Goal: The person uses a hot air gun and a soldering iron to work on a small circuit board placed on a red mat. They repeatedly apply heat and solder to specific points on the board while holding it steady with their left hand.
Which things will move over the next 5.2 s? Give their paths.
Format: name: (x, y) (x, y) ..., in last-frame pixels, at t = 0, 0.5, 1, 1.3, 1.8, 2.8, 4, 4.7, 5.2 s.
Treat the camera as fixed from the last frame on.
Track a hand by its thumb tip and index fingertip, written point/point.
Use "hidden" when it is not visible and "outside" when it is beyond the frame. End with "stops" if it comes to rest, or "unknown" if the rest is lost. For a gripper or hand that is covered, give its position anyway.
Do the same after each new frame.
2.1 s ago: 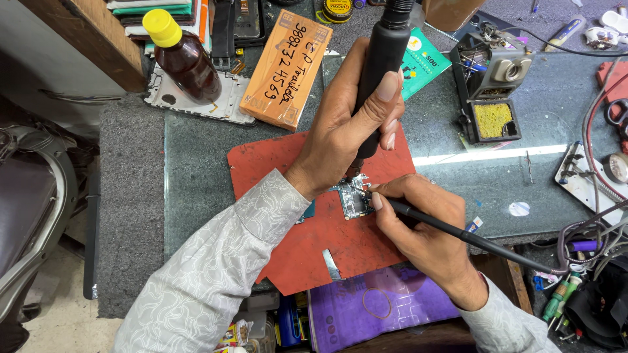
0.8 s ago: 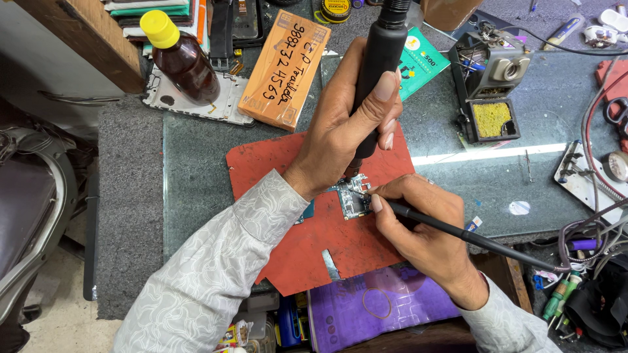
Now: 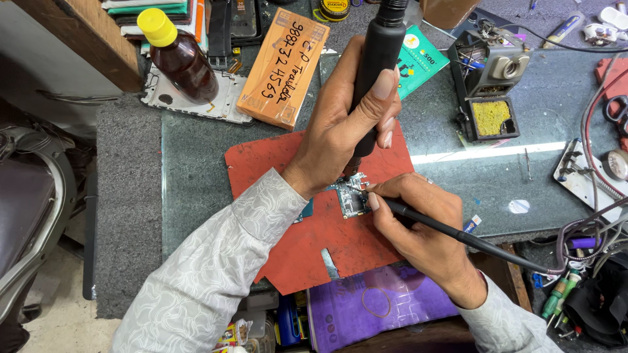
black hot air gun: (375, 76) (374, 76) (373, 77) (373, 75) (367, 68) (366, 54) (376, 58) (374, 61) (373, 62)
black soldering iron: (429, 222) (428, 221) (429, 222) (445, 214) (452, 204) (447, 209) (441, 224) stops
left hand: (388, 78)/(390, 85) (386, 78)/(388, 87) (386, 78)/(388, 87) (387, 75)/(388, 84) (380, 69)/(383, 78) (379, 48)/(397, 44) (389, 53)/(403, 50) (387, 56)/(406, 48) (384, 59)/(401, 56)
right hand: (372, 199)/(375, 195) (372, 198)/(376, 194) (373, 200)/(377, 197) (385, 188)/(384, 184) (388, 192)/(389, 187) (392, 190)/(391, 188) (383, 198)/(389, 199) stops

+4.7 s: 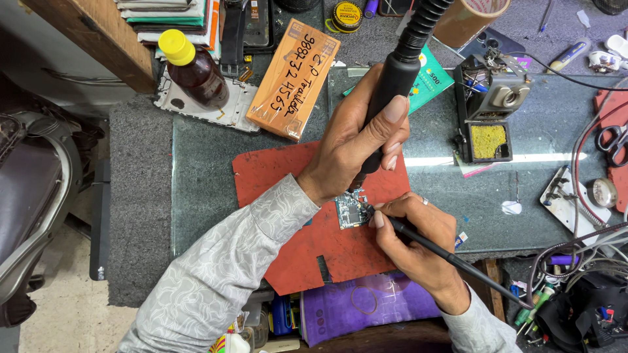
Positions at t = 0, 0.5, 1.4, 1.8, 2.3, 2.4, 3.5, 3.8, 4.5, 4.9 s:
left hand: (397, 103)/(415, 89) (394, 105)/(409, 95) (396, 106)/(410, 97) (394, 105)/(405, 104) stops

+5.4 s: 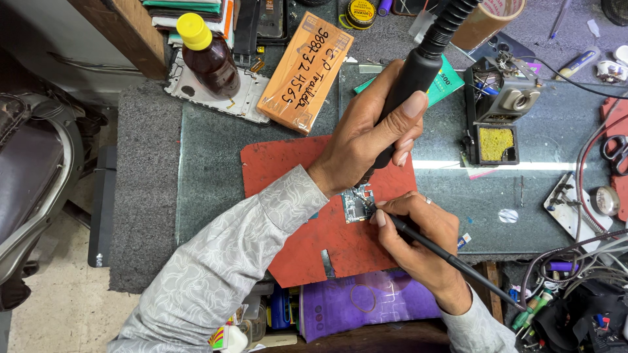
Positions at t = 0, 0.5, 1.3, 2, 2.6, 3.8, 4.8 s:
left hand: (417, 98)/(431, 91) (416, 101)/(427, 99) (418, 101)/(424, 104) (415, 102)/(426, 101) stops

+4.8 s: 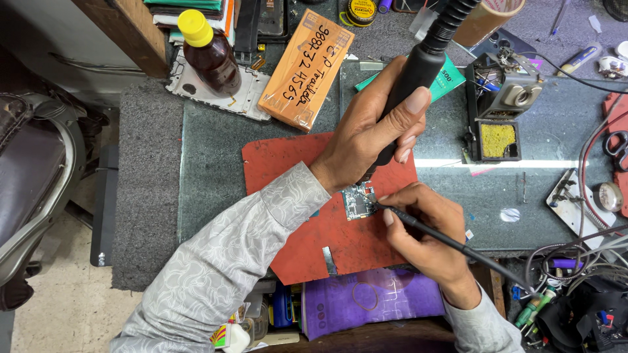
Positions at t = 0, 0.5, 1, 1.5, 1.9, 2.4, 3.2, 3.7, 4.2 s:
black hot air gun: (406, 93) (400, 94) (413, 96) (411, 96) (415, 93) (411, 97) (403, 105) (412, 100) (416, 106)
black soldering iron: (438, 235) (448, 215) (453, 227) (449, 234) (446, 229) (445, 231) (441, 234) stops
left hand: (420, 96)/(430, 94) (415, 94)/(423, 97) (428, 98)/(435, 97) (424, 99)/(427, 102) (429, 96)/(432, 99) (422, 106)/(435, 85) (418, 110)/(440, 74) (427, 108)/(440, 75) (431, 112)/(442, 103)
right hand: (388, 212)/(387, 204) (398, 204)/(392, 201) (407, 207)/(398, 202) (399, 214)/(394, 204) (398, 211)/(393, 201) (395, 210)/(389, 202) (391, 213)/(385, 205) stops

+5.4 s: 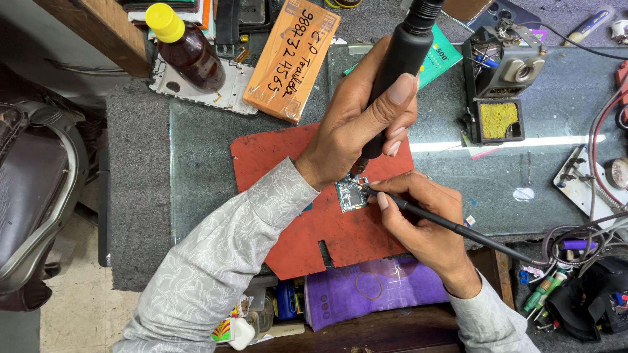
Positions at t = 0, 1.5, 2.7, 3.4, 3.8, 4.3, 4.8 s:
black hot air gun: (392, 78) (391, 78) (318, 147) (383, 94) (377, 78) (377, 77) (381, 83)
black soldering iron: (433, 218) (429, 218) (392, 252) (434, 220) (430, 210) (439, 214) (435, 218)
left hand: (405, 84)/(424, 69) (403, 85)/(419, 79) (322, 131)/(339, 131) (394, 73)/(401, 85) (386, 62)/(400, 63) (386, 76)/(404, 76) (393, 85)/(413, 68)
right hand: (382, 197)/(377, 188) (379, 196)/(375, 186) (344, 240)/(343, 230) (387, 204)/(390, 198) (386, 197)/(384, 190) stops

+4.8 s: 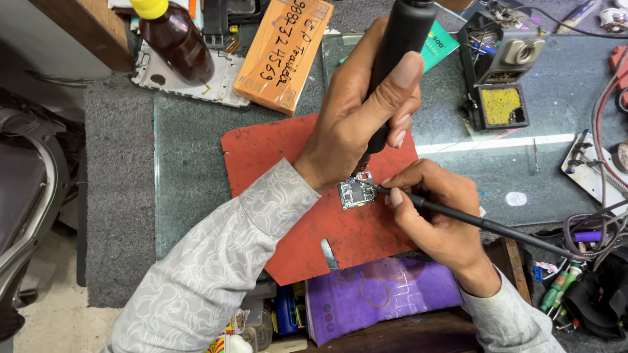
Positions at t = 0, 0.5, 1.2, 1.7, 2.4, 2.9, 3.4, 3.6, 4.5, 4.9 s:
left hand: (410, 64)/(426, 49) (406, 68)/(423, 52) (405, 69)/(421, 51) (404, 69)/(419, 60) (404, 71)/(422, 53) (403, 72)/(422, 45) (405, 72)/(422, 38) (405, 72)/(423, 39) (407, 68)/(423, 35) (403, 67)/(420, 18)

